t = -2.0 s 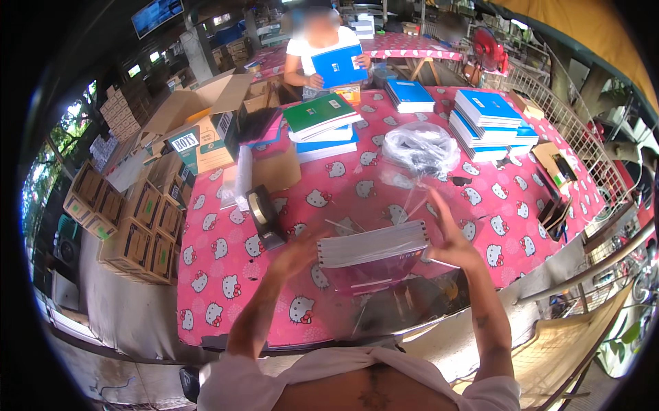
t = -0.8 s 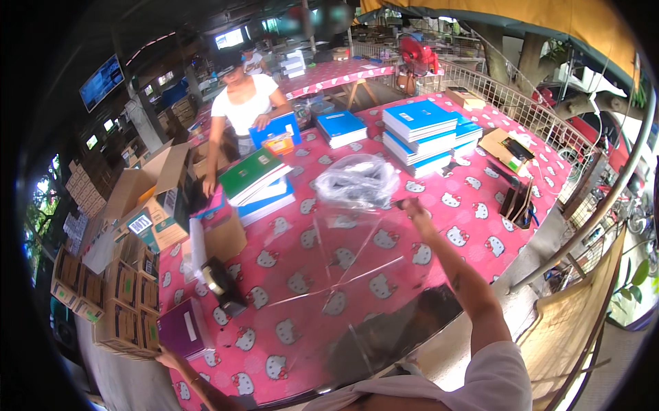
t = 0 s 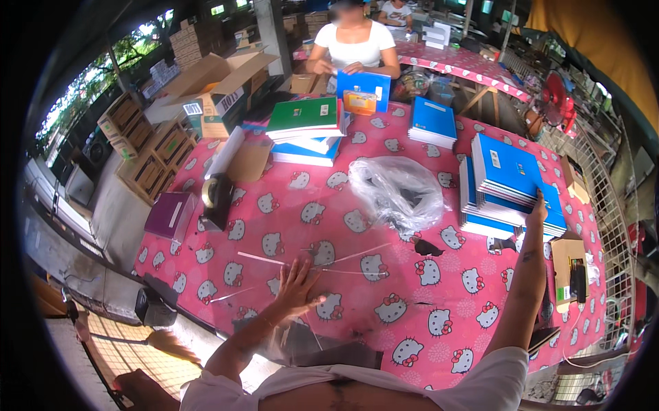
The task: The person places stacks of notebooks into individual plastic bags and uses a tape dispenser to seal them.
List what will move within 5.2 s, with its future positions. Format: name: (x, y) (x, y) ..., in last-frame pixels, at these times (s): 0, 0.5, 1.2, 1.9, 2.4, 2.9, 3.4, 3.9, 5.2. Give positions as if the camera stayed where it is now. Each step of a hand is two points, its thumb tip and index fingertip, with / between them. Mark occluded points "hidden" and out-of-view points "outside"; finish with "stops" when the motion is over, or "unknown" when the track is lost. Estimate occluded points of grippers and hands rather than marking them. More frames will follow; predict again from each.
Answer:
notebook stack with blue and purple covers: (507, 172) (488, 154) (255, 300) (247, 305) (259, 263) (290, 261) (280, 261) stops
clear plastic wrapping sheet: (314, 272) (314, 272) (314, 272) (314, 272) (314, 272) (314, 272) (314, 272) (299, 273) (320, 272)
left hand: (326, 300)/(320, 270) (294, 301)/(295, 270) (224, 299)/(232, 266) (232, 313)/(232, 266) (233, 253)/(237, 239) (271, 253)/(261, 247) (234, 289)/(229, 277) (216, 312)/(218, 311) (326, 195)/(328, 191)
right hand: (539, 186)/(535, 192) (507, 127)/(527, 113) (267, 334)/(287, 295) (251, 320)/(281, 299) (287, 293)/(298, 279) (322, 275)/(328, 279) (302, 332)/(316, 325) (290, 355)/(290, 350) (255, 292)/(266, 278)

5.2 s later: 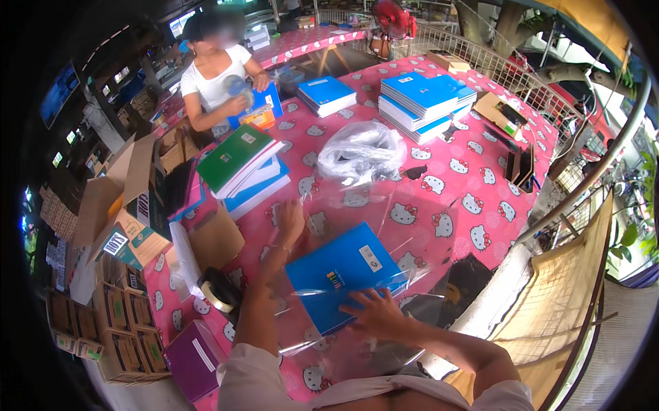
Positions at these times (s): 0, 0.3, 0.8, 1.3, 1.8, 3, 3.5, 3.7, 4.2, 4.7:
clear plastic wrapping sheet: (347, 272) (340, 273) (334, 274) (339, 282) (340, 283) (337, 276) (331, 286) stops
left hand: (299, 207)/(297, 203) (289, 207)/(283, 199) (302, 220)/(294, 208) (326, 275)/(325, 266) (324, 278)/(322, 265) (346, 287)/(338, 273) (350, 289)/(340, 276) (351, 284)/(342, 270) (350, 286)/(340, 271) (349, 299)/(335, 284)
right hand: (349, 327)/(343, 307) (345, 322)/(337, 303) (350, 309)/(337, 285) (344, 318)/(331, 287) (344, 322)/(332, 292) (342, 277)/(337, 276) (301, 264)/(280, 248) (361, 255)/(344, 237) (366, 313)/(352, 284) (373, 303)/(357, 276)

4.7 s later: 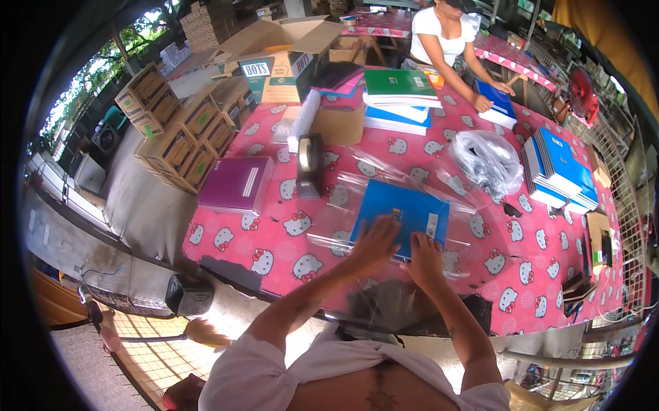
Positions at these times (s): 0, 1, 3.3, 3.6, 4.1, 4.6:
clear plastic wrapping sheet: (396, 220) (400, 224) (393, 253) (394, 251) stops
left hand: (393, 242)/(395, 223) (363, 224)/(362, 225) (344, 316)/(346, 292) (340, 314)/(349, 289) (336, 308)/(339, 287) (332, 295)/(327, 279)
right hand: (402, 266)/(413, 235) (403, 267)/(412, 240) (389, 323)/(422, 288) (400, 325)/(428, 302) (399, 312)/(406, 301) (405, 312)/(413, 299)

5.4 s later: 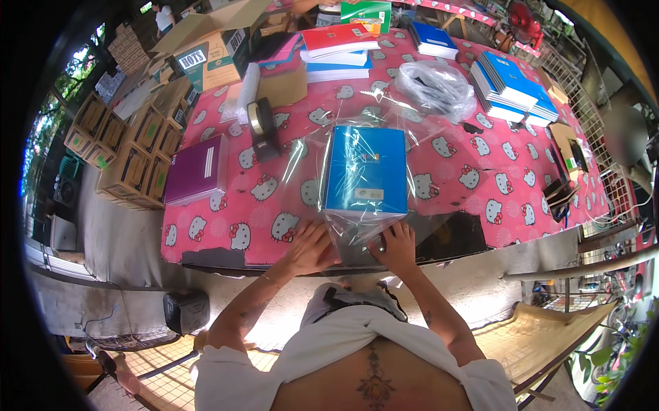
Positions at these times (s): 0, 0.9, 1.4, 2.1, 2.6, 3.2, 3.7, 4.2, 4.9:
left hand: (338, 259)/(335, 229) (326, 238)/(341, 228) (319, 213)/(317, 207) (340, 229)/(345, 217) (355, 233)/(363, 218) (359, 199)/(360, 198) (344, 174)/(327, 150) (263, 158)/(271, 157) (364, 203)/(359, 191)
right hand: (371, 244)/(382, 225) (369, 249)/(381, 223) (407, 216)/(408, 213) (384, 234)/(378, 220) (379, 236)/(379, 220) (368, 213)/(369, 206) (376, 209)/(412, 178) (379, 208)/(413, 179) (373, 209)/(407, 177)

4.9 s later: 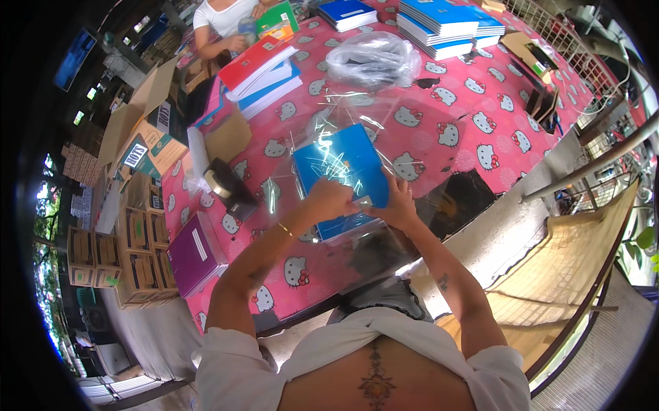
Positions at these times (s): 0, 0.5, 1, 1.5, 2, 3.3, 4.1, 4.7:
notebook stack with blue and purple covers: (342, 182) (356, 178) (337, 176) (266, 230) (331, 194) (292, 225) (324, 203) (322, 206)
clear plastic wrapping sheet: (339, 177) (354, 170) (334, 171) (257, 229) (323, 185) (265, 213) (309, 184) (315, 192)
left hand: (357, 215)/(347, 204) (329, 167)/(312, 157) (305, 203)/(280, 176) (274, 255)/(242, 272) (302, 215)/(273, 188) (235, 194)/(238, 182) (266, 180)/(269, 175) (299, 174)/(301, 166)
right hand: (369, 213)/(386, 167) (372, 163)/(400, 138) (376, 176)/(369, 140) (281, 185)/(261, 156) (365, 167)/(359, 129) (276, 213)/(262, 186) (377, 189)/(358, 139) (375, 223)/(332, 189)

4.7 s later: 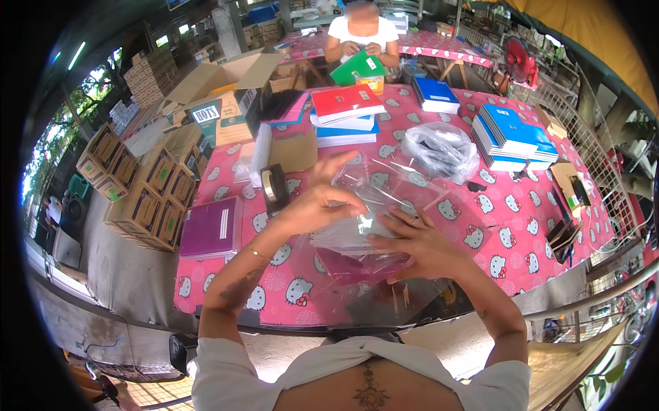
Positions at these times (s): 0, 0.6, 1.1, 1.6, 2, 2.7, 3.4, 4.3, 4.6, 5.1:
left hand: (355, 217)/(360, 212) (377, 222)/(378, 183) (325, 213)/(323, 203) (345, 212)/(354, 193) (335, 228)/(345, 208) (340, 243)/(345, 219) (308, 166)/(307, 171) (286, 204)/(281, 202) (355, 200)/(355, 190) (352, 241)/(358, 225)
right hand: (392, 281)/(373, 241) (379, 277)/(365, 236) (362, 195)/(359, 170) (361, 185)/(369, 145) (393, 241)/(368, 208) (385, 241)/(385, 230) (383, 218)/(380, 200) (387, 219)/(381, 199) (383, 218)/(378, 189) (387, 223)/(386, 186)

